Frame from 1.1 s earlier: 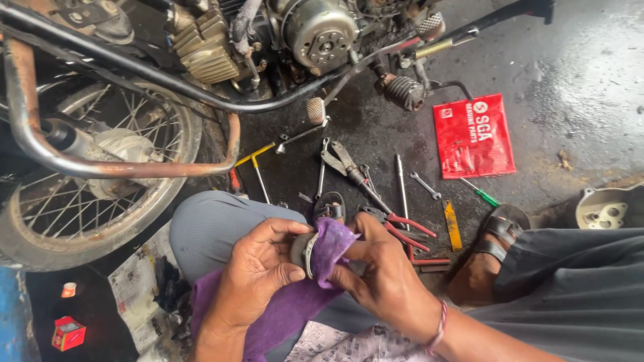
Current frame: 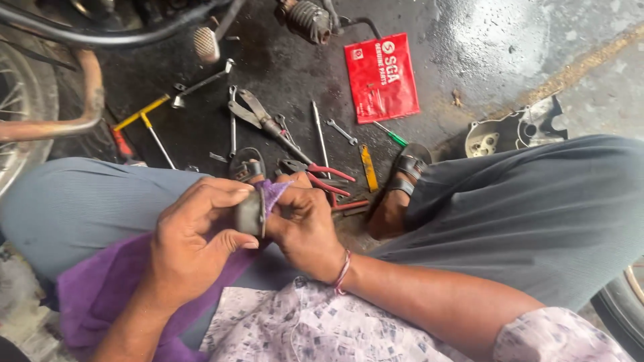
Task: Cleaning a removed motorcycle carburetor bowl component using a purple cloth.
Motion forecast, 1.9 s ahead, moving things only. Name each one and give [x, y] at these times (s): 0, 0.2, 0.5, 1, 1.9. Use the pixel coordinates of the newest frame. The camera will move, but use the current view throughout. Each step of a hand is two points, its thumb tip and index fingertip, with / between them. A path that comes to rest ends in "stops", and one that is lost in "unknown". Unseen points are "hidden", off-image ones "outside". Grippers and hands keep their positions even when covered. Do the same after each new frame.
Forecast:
round metal carburetor bowl: [251, 213] [254, 204] [250, 195] [151, 223] hidden
purple cloth: [126, 282] [137, 275] [133, 271] [229, 256] [229, 256]
left hand: [256, 234]/[245, 198] [265, 228]/[247, 193] [249, 212]/[231, 188] [74, 206]/[150, 196] [230, 253]/[231, 250]
right hand: [252, 219]/[249, 209] [263, 207]/[259, 200] [280, 180]/[275, 182] [364, 144]/[362, 144] [382, 127]/[382, 123]

